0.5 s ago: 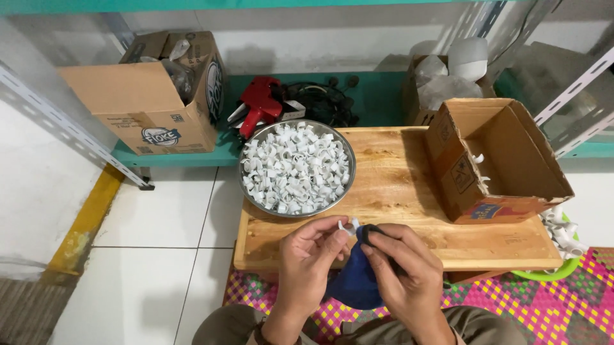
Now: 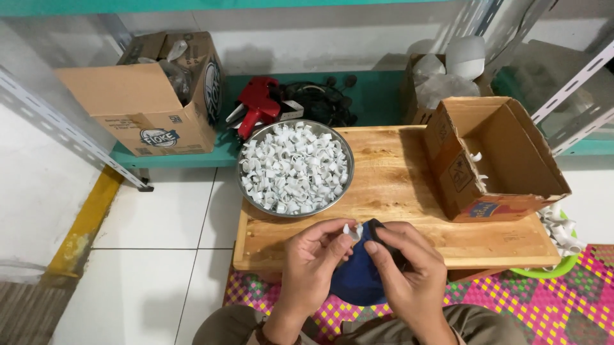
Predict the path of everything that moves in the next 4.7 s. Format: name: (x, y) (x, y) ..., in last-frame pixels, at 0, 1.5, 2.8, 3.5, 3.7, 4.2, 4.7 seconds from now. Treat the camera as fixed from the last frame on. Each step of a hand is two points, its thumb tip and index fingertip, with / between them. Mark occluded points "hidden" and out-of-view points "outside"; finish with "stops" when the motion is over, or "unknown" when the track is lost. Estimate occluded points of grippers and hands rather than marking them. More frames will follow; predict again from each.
white plastic cable clip with nail: (353, 232) (354, 243) (353, 238) (359, 240) (355, 240) (366, 240) (362, 243)
left hand: (348, 240)/(354, 225) (356, 254)/(360, 237) (347, 246)/(351, 230) (358, 252)/(365, 235) (352, 247)/(359, 231) (358, 250)/(366, 234) (359, 250)/(365, 241)
right hand: (369, 249)/(374, 236) (370, 256)/(376, 244) (368, 265)/(371, 253) (368, 265)/(376, 244) (362, 270)/(376, 248) (367, 261)/(381, 241) (372, 264)/(378, 243)

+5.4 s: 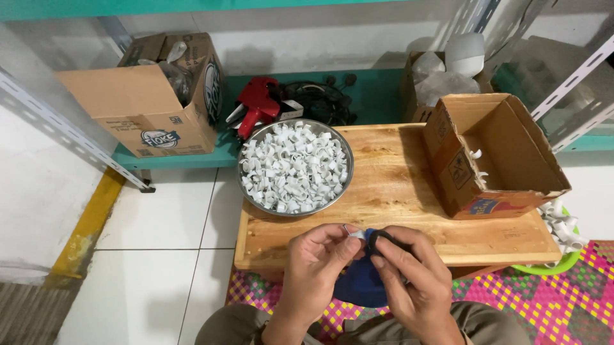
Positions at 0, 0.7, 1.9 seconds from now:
right hand: (376, 261)/(376, 243) (370, 274)/(372, 247) (371, 266)/(378, 247)

